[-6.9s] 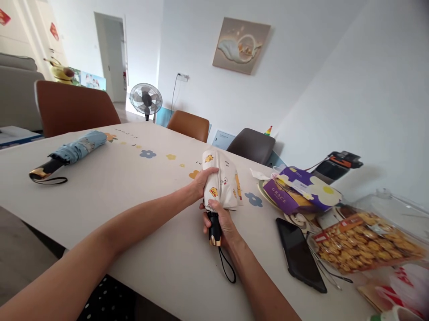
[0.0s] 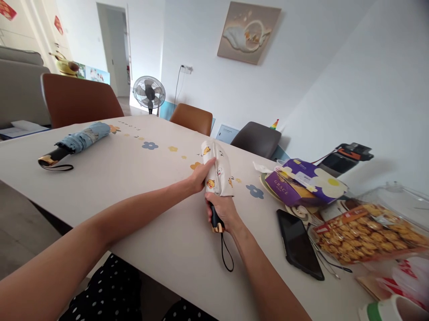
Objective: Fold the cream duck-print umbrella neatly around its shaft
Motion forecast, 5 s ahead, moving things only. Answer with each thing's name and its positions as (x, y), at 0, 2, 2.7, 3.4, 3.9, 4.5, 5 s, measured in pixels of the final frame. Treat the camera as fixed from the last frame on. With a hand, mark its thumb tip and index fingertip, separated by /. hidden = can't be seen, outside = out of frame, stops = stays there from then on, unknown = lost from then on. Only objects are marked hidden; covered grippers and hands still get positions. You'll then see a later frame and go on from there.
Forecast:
cream duck-print folding umbrella: (216, 179) (214, 185) (216, 183) (215, 182) (222, 179) (217, 177) (199, 179)
left hand: (217, 159)/(219, 165) (250, 196)/(254, 200) (193, 155)/(198, 152) (183, 163)/(188, 168) (184, 174)/(185, 175) (184, 159)/(190, 152) (186, 149)/(183, 159)
right hand: (205, 195)/(210, 200) (212, 187)/(207, 189) (205, 190)/(207, 195) (223, 180)/(214, 192) (213, 187)/(217, 195) (211, 190)/(214, 198) (197, 195)/(203, 199)

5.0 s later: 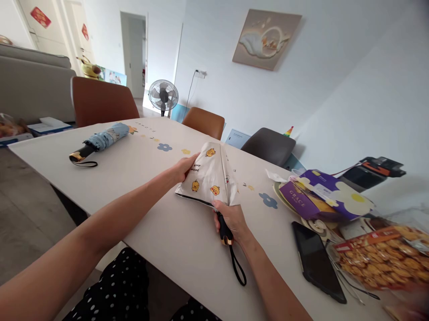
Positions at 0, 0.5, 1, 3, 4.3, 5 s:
cream duck-print folding umbrella: (214, 184) (221, 182) (222, 184) hidden (229, 190) (226, 185)
left hand: (203, 153)/(198, 163) (192, 160)/(192, 155) (225, 171)/(225, 175) (267, 195)/(278, 198) (195, 167)/(201, 172) (213, 174)/(219, 171)
right hand: (213, 200)/(218, 205) (218, 193)/(223, 192) unknown

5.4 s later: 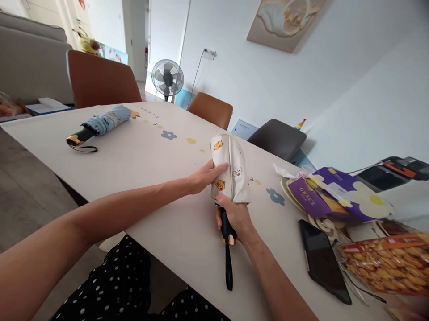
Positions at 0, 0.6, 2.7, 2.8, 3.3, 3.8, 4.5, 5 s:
cream duck-print folding umbrella: (226, 178) (215, 183) (231, 185) (233, 185) (235, 183) (235, 181) (223, 179) (224, 181)
left hand: (231, 163)/(232, 164) (216, 151)/(223, 160) (287, 202)/(291, 207) (289, 186)/(292, 187) (211, 157)/(215, 156) (208, 151)/(210, 143) (234, 178)/(248, 174) (205, 152)/(202, 154)
right hand: (215, 195)/(220, 204) (208, 194)/(197, 202) (227, 186)/(229, 193) (226, 187)/(224, 193) (230, 184)/(227, 192) (239, 184)/(231, 192) (229, 191)/(227, 201) (229, 194)/(220, 195)

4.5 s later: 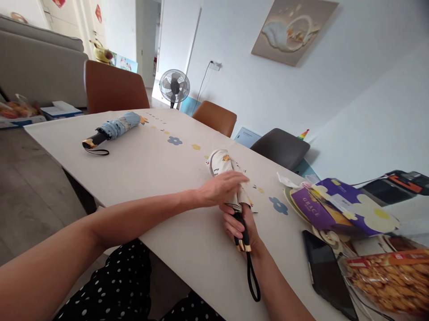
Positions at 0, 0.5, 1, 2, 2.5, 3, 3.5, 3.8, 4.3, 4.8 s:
cream duck-print folding umbrella: (228, 185) (228, 188) (226, 188) (219, 188) (225, 191) (246, 197) (246, 195) (246, 205) (241, 193) (240, 192)
left hand: (239, 185)/(252, 182) (210, 159)/(207, 160) (211, 151)/(217, 146) (200, 149)/(200, 153) (211, 170)/(216, 164) (262, 220)/(270, 209) (262, 224)/(274, 220) (259, 201)/(264, 198) (220, 179)/(216, 177) (229, 162)/(225, 165)
right hand: (233, 198)/(231, 207) (234, 200)/(225, 201) (231, 200)/(223, 201) (221, 202)/(221, 214) (223, 200)/(218, 212) (238, 195)/(228, 195) unknown

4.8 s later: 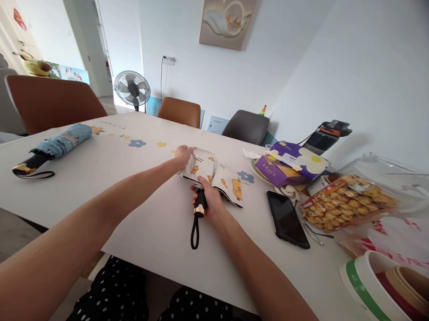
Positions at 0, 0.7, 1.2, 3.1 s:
left hand: (192, 150)/(190, 154) (188, 155)/(194, 152) (211, 157)/(209, 161) (242, 170)/(251, 168)

